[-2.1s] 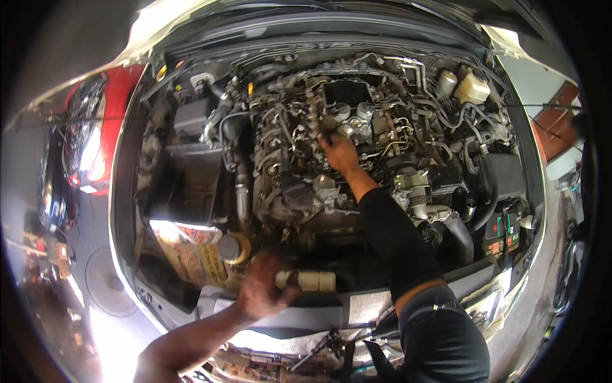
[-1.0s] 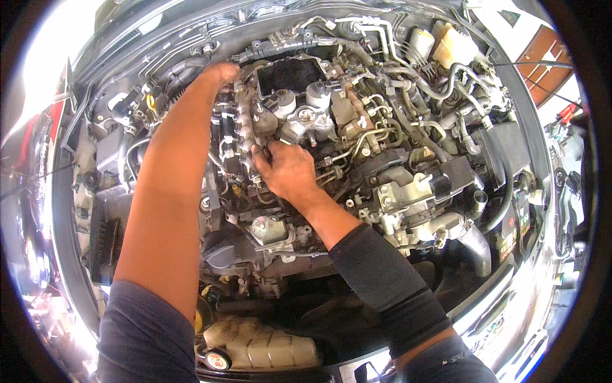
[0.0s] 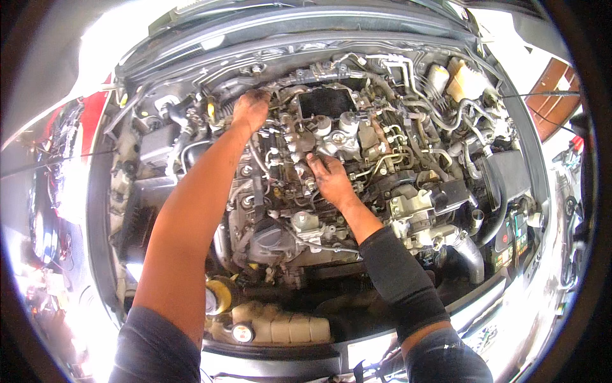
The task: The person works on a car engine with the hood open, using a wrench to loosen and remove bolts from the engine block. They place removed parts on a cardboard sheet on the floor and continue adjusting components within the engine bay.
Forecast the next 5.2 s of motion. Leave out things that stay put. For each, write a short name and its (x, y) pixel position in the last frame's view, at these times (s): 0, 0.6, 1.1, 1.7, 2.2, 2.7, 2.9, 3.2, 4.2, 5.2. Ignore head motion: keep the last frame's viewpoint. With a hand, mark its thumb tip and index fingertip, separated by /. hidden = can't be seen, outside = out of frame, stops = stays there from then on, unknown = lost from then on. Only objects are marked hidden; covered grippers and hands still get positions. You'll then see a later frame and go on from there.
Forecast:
metal fuel rail: (294, 142) (291, 133) (260, 247) outside outside outside outside outside outside outside
left hand: (269, 100)/(263, 97) (278, 147)/(286, 155) (270, 267)/(280, 256) outside outside outside outside outside outside outside
right hand: (305, 159)/(309, 163) (286, 164)/(291, 172) (287, 303)/(303, 299) outside outside outside outside outside outside outside

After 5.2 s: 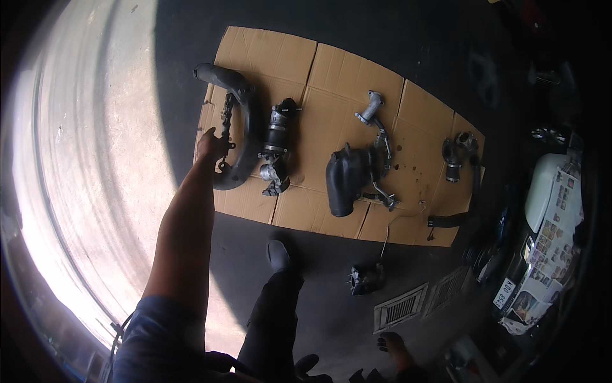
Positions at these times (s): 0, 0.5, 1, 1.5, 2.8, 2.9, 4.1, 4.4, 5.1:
left hand: (228, 139)/(215, 131) (284, 278)/(276, 266) outside/(331, 380) outside unknown
right hand: (383, 333)/(380, 336) (372, 344)/(368, 345) (383, 340)/(383, 338) outside (533, 303)/(532, 295) (535, 305)/(535, 297) (563, 269)/(560, 270) (571, 251)/(571, 251) (568, 232)/(569, 227)

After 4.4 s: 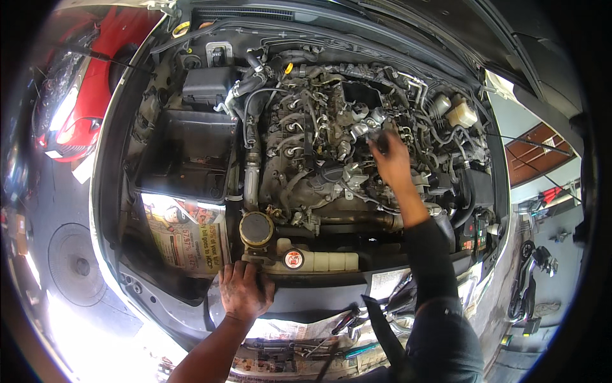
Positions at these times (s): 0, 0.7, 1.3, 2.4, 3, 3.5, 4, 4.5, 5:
right hand: (372, 146)/(378, 139) (346, 118)/(336, 114) (350, 139)/(352, 129) (345, 138)/(353, 134) (349, 137)/(354, 133) (344, 141)/(350, 128) (333, 140)/(355, 136) (332, 138)/(350, 141) (333, 144)/(346, 139)

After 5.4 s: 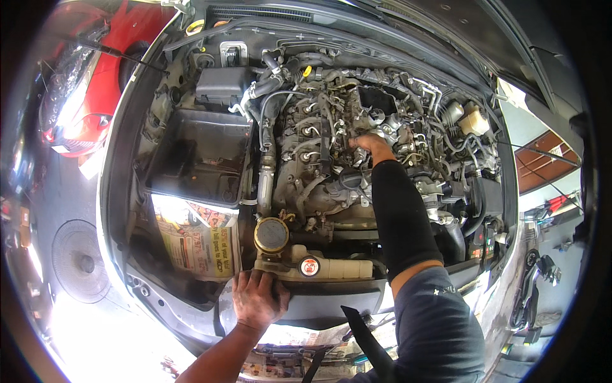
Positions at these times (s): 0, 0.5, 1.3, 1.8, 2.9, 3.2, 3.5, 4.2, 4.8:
right hand: (346, 144)/(354, 145) (349, 143)/(359, 143) (365, 143)/(369, 146) (367, 137)/(373, 134) (361, 132)/(371, 124) (357, 129)/(363, 129) (359, 123)/(366, 127) (366, 129)/(368, 130) (362, 118)/(367, 125)

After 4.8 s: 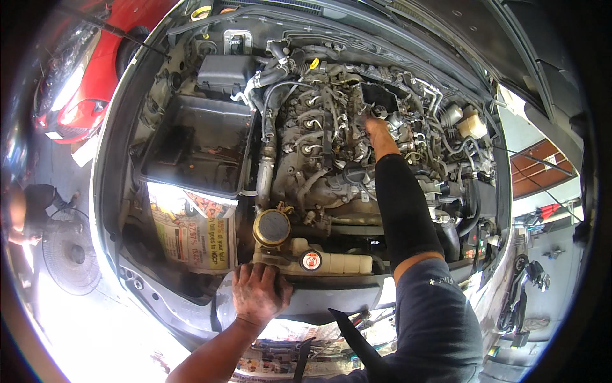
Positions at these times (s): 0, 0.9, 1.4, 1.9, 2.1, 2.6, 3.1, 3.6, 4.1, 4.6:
right hand: (362, 115)/(366, 122) (367, 112)/(368, 118) (365, 110)/(360, 116) (362, 109)/(361, 112) (358, 109)/(363, 116) (366, 103)/(372, 93) (354, 104)/(364, 95) (359, 95)/(367, 94) (362, 98)/(366, 97) (365, 98)/(369, 93)

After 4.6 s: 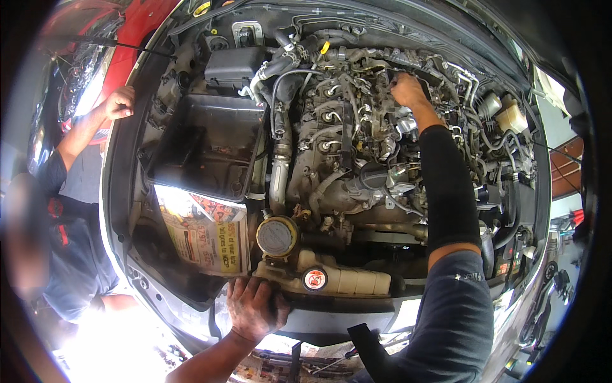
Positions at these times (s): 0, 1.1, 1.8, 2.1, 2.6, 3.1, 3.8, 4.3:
flat metal engine bracket: (382, 94) (382, 94) (382, 94) (382, 94) (382, 94) (389, 92) (258, 281) (177, 366)
left hand: (278, 296)/(272, 291) (279, 294)/(272, 288) (278, 294)/(271, 291) (278, 292)/(270, 288) (279, 292)/(272, 287) (281, 290)/(274, 285) (265, 284)/(266, 254) (166, 375)/(168, 363)
right hand: (392, 86)/(397, 80) (375, 82)/(382, 74) (394, 137)/(392, 126) (397, 131)/(395, 120) (409, 136)/(411, 128) (413, 80)/(419, 71) (365, 273)/(364, 246) outside

